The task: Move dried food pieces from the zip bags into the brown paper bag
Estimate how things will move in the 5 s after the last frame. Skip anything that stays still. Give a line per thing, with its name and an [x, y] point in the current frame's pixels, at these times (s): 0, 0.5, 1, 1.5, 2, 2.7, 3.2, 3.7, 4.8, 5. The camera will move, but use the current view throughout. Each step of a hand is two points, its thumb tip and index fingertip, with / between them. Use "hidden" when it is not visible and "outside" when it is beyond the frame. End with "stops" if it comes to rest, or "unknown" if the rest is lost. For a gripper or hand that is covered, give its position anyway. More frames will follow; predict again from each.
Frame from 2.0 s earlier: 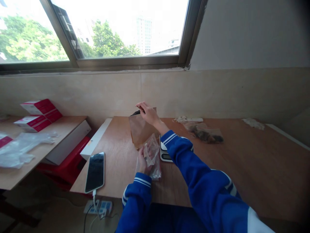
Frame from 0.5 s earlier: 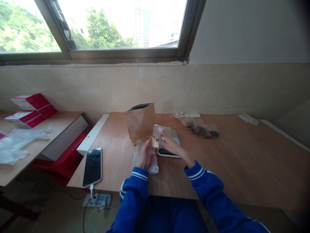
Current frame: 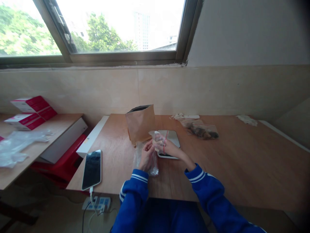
clear zip bag with red seal: [158, 141] [158, 140] [155, 142] [150, 139] [150, 141] [149, 141] [149, 141] [150, 141] [153, 143] [161, 145]
handful of tan dried food pieces: [157, 142] [158, 141] [159, 141] [160, 141] [154, 99] hidden hidden hidden hidden hidden
left hand: [154, 146]/[153, 141] [152, 145]/[152, 142] [149, 145]/[147, 145] [145, 144]/[145, 143] [145, 144]/[145, 143] [144, 144]/[144, 143] [144, 144]/[144, 143] [143, 144]/[144, 143] [146, 144]/[145, 143] [152, 144]/[151, 144]
right hand: [153, 146]/[153, 139] [153, 143]/[155, 140] [151, 140]/[151, 140] [152, 141]/[153, 140] [147, 98]/[148, 96] [143, 109]/[142, 111] [133, 107]/[131, 107] [135, 110]/[136, 115] [165, 112]/[162, 112] [169, 136]/[167, 137]

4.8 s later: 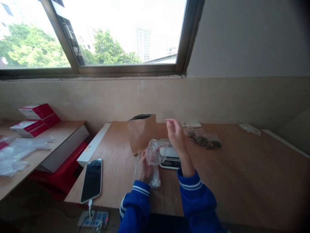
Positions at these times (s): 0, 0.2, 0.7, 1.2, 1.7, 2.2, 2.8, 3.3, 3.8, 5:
clear zip bag with red seal: [155, 153] [164, 156] [176, 176] [161, 178] [153, 170] [158, 169] [154, 169] [150, 171] stops
zip bag of dark dried food: [206, 141] [206, 141] [206, 141] [206, 141] [206, 141] [206, 141] [206, 141] [207, 145] [189, 176] [163, 178]
left hand: [148, 154]/[147, 152] [153, 154]/[152, 154] [155, 166]/[160, 166] [150, 158]/[143, 155] [144, 159]/[141, 154] [143, 159]/[148, 155] [159, 169]/[156, 157] [156, 167]/[155, 160] [175, 170]/[164, 148] [157, 168]/[161, 172]
right hand: [167, 122]/[164, 121] [171, 146]/[169, 147] [186, 157]/[179, 159] [159, 170]/[157, 170] [189, 168]/[186, 166] [189, 175]/[184, 175] [203, 144]/[201, 140] [198, 147]/[203, 143] [204, 166]/[195, 167] [160, 175]/[159, 173]

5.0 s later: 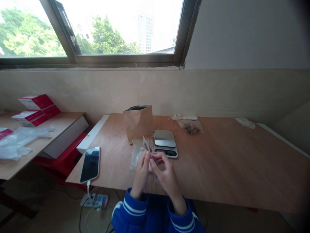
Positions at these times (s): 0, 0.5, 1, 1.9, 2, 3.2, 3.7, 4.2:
zip bag of dark dried food: [152, 161] [156, 161] [155, 161] [156, 158] [158, 156] [147, 147] stops
handful of dark brown dried food pieces: hidden hidden hidden hidden hidden [150, 149] [148, 147] [152, 141]
left hand: [149, 153]/[153, 157] [155, 155]/[156, 163] [151, 154]/[158, 158] [152, 156]/[154, 163] [148, 156]/[152, 163] [145, 146]/[147, 143] [144, 146]/[144, 143] [142, 143]/[146, 140]
right hand: [151, 159]/[151, 158] [158, 156]/[155, 158] [156, 157]/[154, 160] [166, 152]/[164, 153] [172, 149]/[170, 150] [146, 151]/[146, 143] [144, 149]/[146, 142] [146, 143]/[149, 137]

